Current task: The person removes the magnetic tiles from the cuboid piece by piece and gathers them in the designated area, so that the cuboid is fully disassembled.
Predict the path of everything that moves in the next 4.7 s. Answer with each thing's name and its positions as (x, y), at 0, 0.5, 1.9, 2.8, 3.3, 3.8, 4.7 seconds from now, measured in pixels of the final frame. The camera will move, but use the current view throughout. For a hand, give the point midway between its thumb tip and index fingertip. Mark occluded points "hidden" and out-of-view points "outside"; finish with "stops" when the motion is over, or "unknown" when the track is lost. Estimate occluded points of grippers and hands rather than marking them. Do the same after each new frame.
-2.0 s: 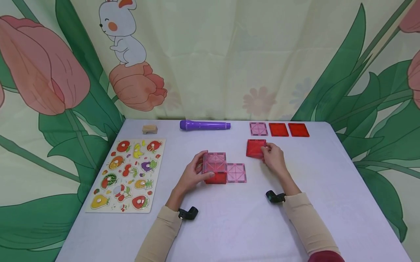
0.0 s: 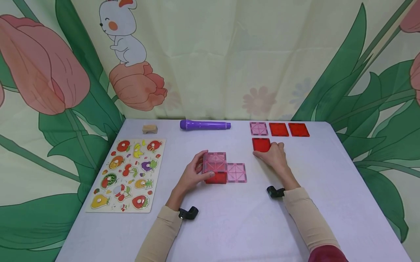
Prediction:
pink square magnetic tile: (236, 172) (236, 172) (236, 172) (238, 172) (242, 173) (247, 173) (269, 156)
right hand: (267, 150) (267, 149) (241, 171) (243, 174) (248, 173) (252, 171) (279, 156)

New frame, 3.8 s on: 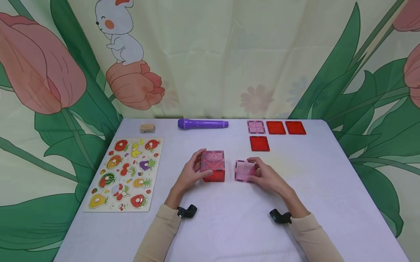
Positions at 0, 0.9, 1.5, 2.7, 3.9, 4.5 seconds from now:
pink square magnetic tile: (245, 171) (267, 154) (286, 146) (284, 146) (281, 144) (281, 144)
right hand: (250, 169) (276, 154) (296, 145) (294, 147) (290, 147) (292, 143)

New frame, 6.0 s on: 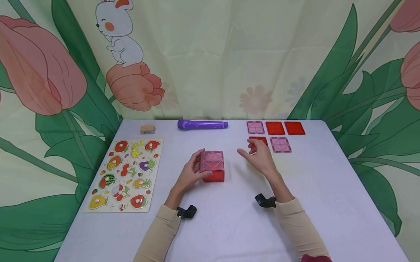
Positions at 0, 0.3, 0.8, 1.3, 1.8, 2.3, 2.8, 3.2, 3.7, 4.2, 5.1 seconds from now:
pink square magnetic tile: (212, 161) (212, 161) (212, 161) (212, 161) (212, 161) (213, 159) (215, 158) (223, 152) (239, 148) (259, 144) (292, 141)
right hand: (246, 146) (234, 150) (223, 156) (220, 157) (220, 157) (220, 156) (223, 155) (232, 149) (248, 149) (268, 143) (302, 139)

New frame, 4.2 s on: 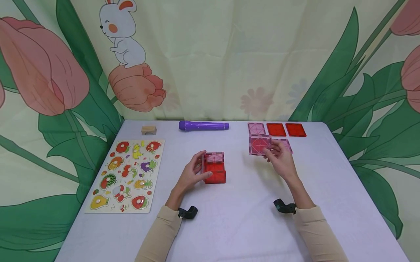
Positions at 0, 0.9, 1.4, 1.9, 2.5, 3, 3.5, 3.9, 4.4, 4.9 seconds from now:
pink square magnetic tile: (261, 146) (293, 143) (303, 142) (307, 145) (307, 146) (304, 146) stops
right hand: (269, 145) (303, 141) (314, 141) (319, 142) (318, 146) (313, 146) (311, 148) (315, 145) (308, 139) (291, 139)

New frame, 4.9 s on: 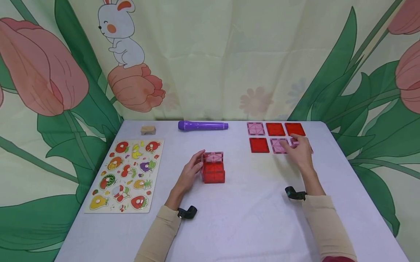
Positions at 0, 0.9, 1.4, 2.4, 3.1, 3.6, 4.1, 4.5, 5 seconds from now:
red square magnetic tile: (214, 177) (214, 177) (214, 177) (215, 177) (216, 177) (218, 181) (230, 177) (242, 173) (252, 168)
right hand: (290, 138) (254, 147) (235, 159) (221, 177) (222, 178) (223, 181) (236, 176) (249, 170) (259, 163)

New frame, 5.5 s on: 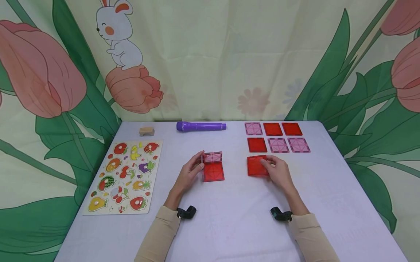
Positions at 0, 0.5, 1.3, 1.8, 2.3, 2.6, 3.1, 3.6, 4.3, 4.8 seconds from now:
right hand: (266, 159) (268, 160) (271, 163) (271, 163) (271, 163) (265, 157) (238, 150) (221, 155) stops

